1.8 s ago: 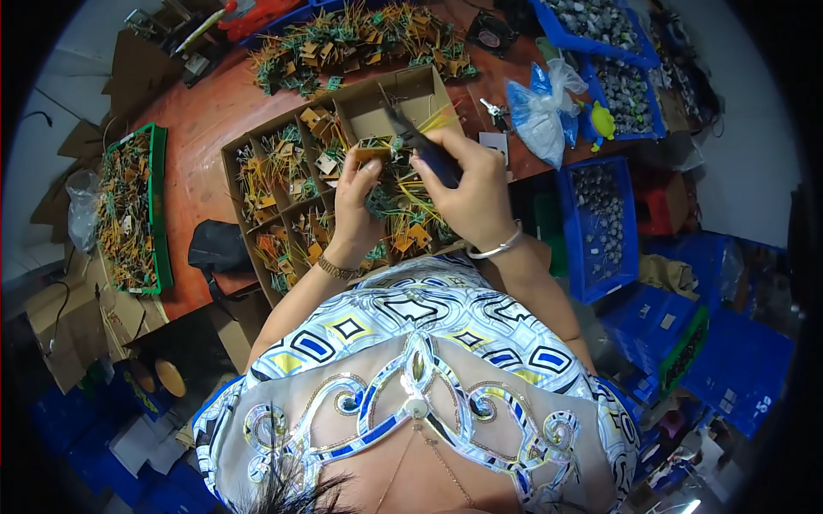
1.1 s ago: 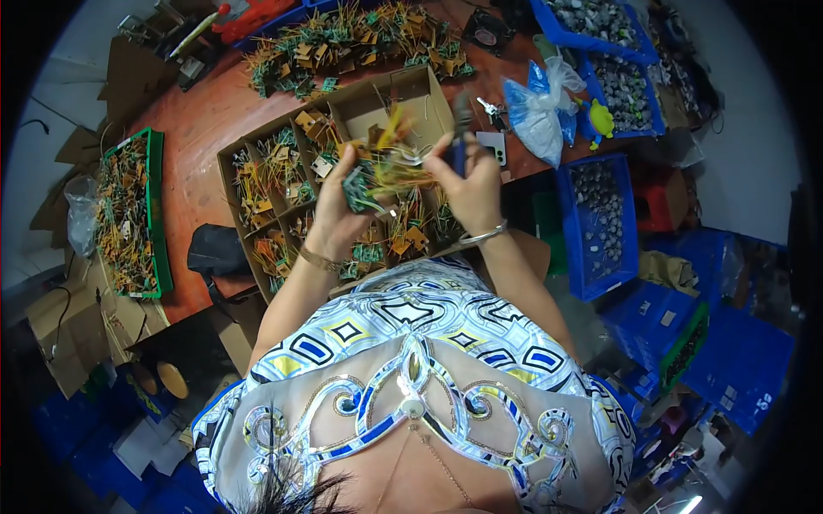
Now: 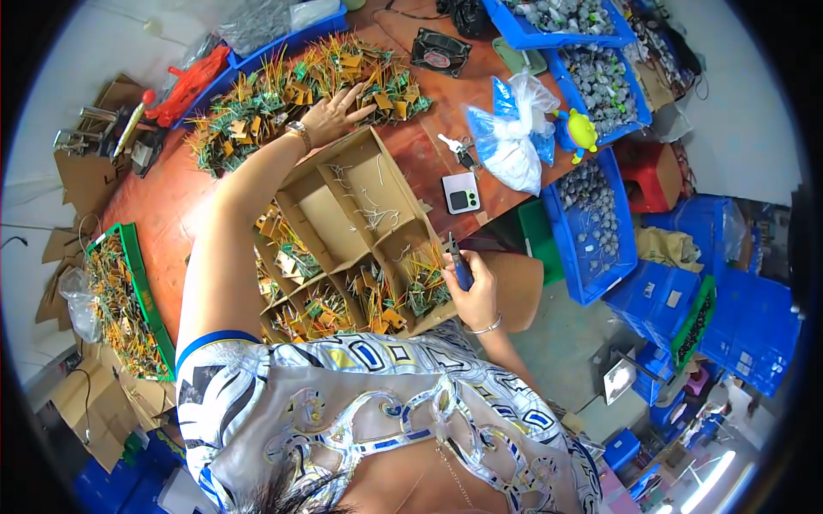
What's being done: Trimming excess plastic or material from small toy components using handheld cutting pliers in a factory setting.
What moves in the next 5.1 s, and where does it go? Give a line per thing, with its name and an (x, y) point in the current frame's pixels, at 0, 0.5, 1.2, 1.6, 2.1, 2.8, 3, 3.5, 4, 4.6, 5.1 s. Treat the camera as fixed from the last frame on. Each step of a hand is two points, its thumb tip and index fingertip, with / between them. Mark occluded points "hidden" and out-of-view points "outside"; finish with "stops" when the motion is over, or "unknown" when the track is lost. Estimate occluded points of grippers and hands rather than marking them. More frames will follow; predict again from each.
blue-handled cutting pliers: (459, 263) (469, 263) (414, 261) (443, 247) (447, 312) (420, 297) (422, 296) (424, 297) (429, 295) (426, 264) (408, 251)
bunch of wired circuit boards: (424, 279) (424, 279) (410, 268) (398, 259) (356, 251) (354, 251) (356, 251) (357, 250) (359, 251) (373, 253) (378, 250)
left hand: (352, 123)/(378, 103) (360, 112)/(374, 85) (359, 289)/(364, 282) (375, 301)/(371, 256) (308, 274)/(348, 257) (345, 281)/(353, 273) (348, 284)/(355, 275) (340, 282)/(349, 272) (344, 283)/(357, 273) (358, 288)/(372, 275) (337, 267)/(365, 255)
right hand: (450, 269)/(457, 255) (458, 269)/(464, 256) (413, 271)/(431, 256) (413, 257)/(423, 246) (460, 332)/(434, 305) (455, 310)/(438, 279) (458, 307)/(440, 276) (457, 305)/(442, 278) (464, 304)/(444, 275) (405, 293)/(411, 281) (396, 271)/(408, 257)

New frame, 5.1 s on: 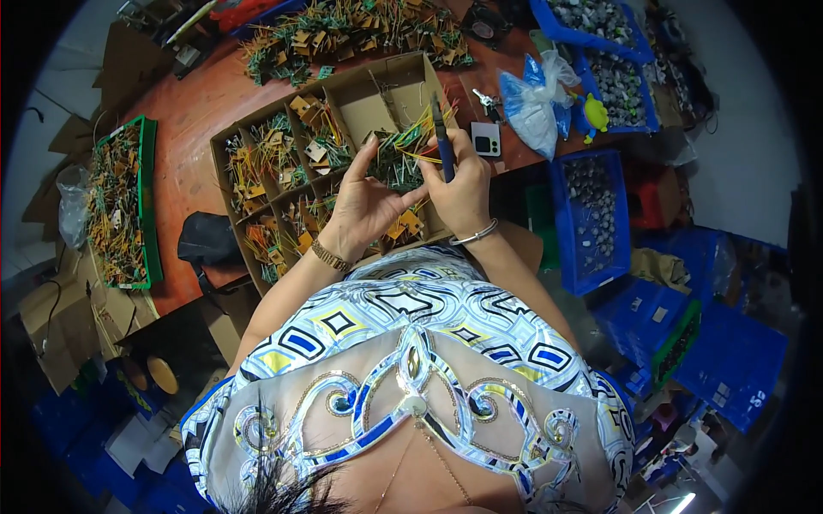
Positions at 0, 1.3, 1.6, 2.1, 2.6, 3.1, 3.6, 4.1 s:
blue-handled cutting pliers: (442, 139) (473, 163) (426, 180) (445, 174) (457, 151) (464, 185) (474, 186) (471, 182)
bunch of wired circuit boards: (406, 152) (367, 127) (407, 140) (413, 147) (410, 135) (401, 139) (410, 139) (412, 138)
left hand: (374, 138)/(400, 139) (342, 136)/(346, 116) (371, 154)/(384, 122) (382, 142)/(401, 129) (404, 164)/(389, 122) (401, 189)/(372, 138) (398, 203)/(375, 163) (404, 197)/(392, 172)
right hand: (427, 158)/(442, 142) (464, 177)/(471, 173) (411, 185)/(431, 163) (418, 188)/(429, 176) (437, 168)/(441, 150) (497, 197)/(485, 157) (526, 194)/(503, 144) (531, 196)/(510, 144)

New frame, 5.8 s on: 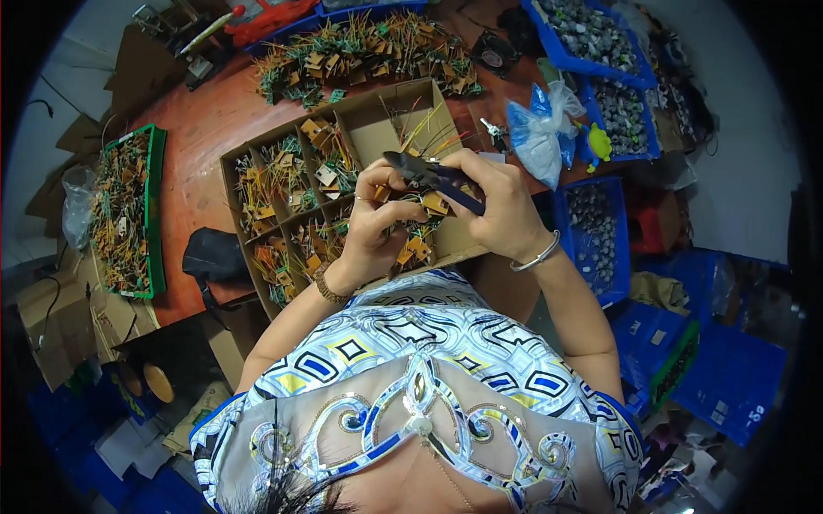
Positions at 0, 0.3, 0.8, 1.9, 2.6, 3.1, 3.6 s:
blue-handled cutting pliers: (433, 179) (408, 184) (560, 223) (464, 167) (489, 189) (417, 165) (411, 152)
bunch of wired circuit boards: (414, 173) (415, 170) (413, 165) (409, 154) (389, 167) (382, 168) (387, 163)
left hand: (397, 229)/(424, 218) (398, 228)/(423, 224) (396, 193)/(392, 160) (391, 171)/(388, 142) (375, 147)/(397, 152) (351, 146)/(403, 150) (364, 149)/(406, 146)
right hand: (452, 193)/(446, 172) (446, 197)/(435, 173) (498, 214)/(517, 203) (418, 176)/(431, 165) (442, 179)/(465, 175) (404, 183)/(416, 171) (403, 178)/(417, 158)

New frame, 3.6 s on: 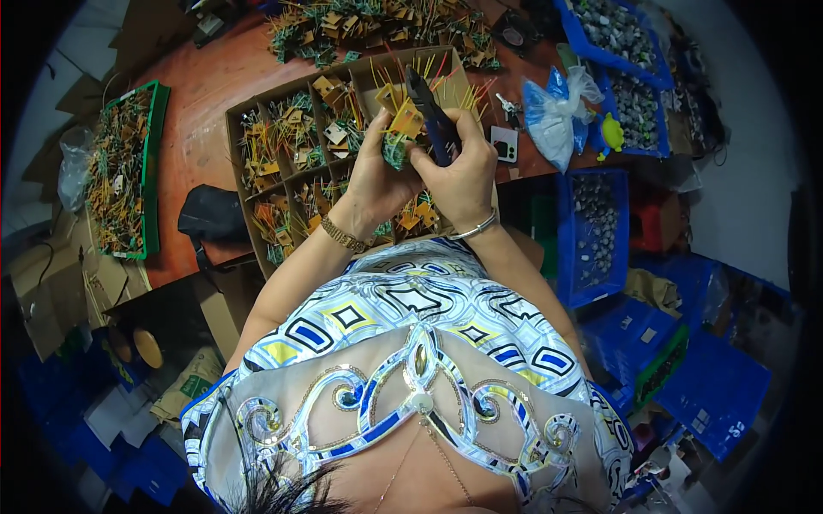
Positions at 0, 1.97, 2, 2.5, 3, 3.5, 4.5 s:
blue-handled cutting pliers: (431, 116) (466, 206) (465, 207) (467, 195) (481, 207) (481, 193) (483, 190)
bunch of wired circuit boards: (406, 123) (446, 36) (446, 37) (442, 23) stops
bunch of wired circuit boards: (415, 216) (415, 216) (415, 216) (415, 216) (415, 216) (415, 216) (372, 169)
left hand: (380, 109)/(424, 111) (459, 56)/(427, 30) (457, 57)/(426, 31) (382, 118)/(386, 107) (410, 19)/(422, 6) (399, 167)/(397, 154) (354, 141)/(366, 142)
right hand: (419, 142)/(437, 122) (452, 220)/(463, 213) (450, 220)/(462, 213) (462, 212)/(468, 201) (468, 222)/(472, 216) (465, 211)/(470, 201) (468, 214)/(464, 195)

